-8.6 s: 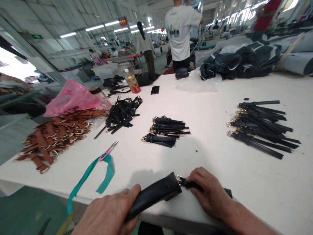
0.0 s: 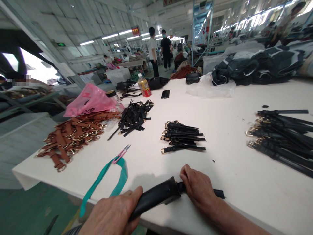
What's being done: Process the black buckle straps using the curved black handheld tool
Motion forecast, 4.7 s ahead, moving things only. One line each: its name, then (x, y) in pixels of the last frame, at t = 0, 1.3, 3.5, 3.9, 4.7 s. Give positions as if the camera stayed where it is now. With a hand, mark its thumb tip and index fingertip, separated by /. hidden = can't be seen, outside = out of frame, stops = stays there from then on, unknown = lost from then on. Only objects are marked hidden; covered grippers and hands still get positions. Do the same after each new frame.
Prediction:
curved black handheld tool: (156, 196) (162, 190) (162, 188) (151, 188) (156, 177)
left hand: (130, 211)/(140, 204) (137, 199)/(146, 194) (133, 204)/(144, 195) (127, 202)/(136, 199) (137, 190)/(141, 187)
right hand: (184, 175)/(182, 179) (188, 186)/(185, 187) stops

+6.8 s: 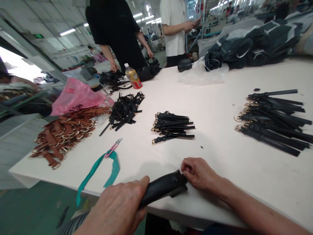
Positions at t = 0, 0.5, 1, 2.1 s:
curved black handheld tool: (163, 187) (163, 185) (166, 181) (138, 190)
black buckle strap: (180, 186) (181, 185) (182, 182) (174, 209)
left hand: (135, 207)/(143, 200) (138, 203)/(144, 197) (144, 197)/(147, 192) (119, 210)/(119, 209)
right hand: (189, 174)/(183, 176) (191, 172)/(184, 173) (189, 170)/(185, 172) (177, 191)/(178, 191)

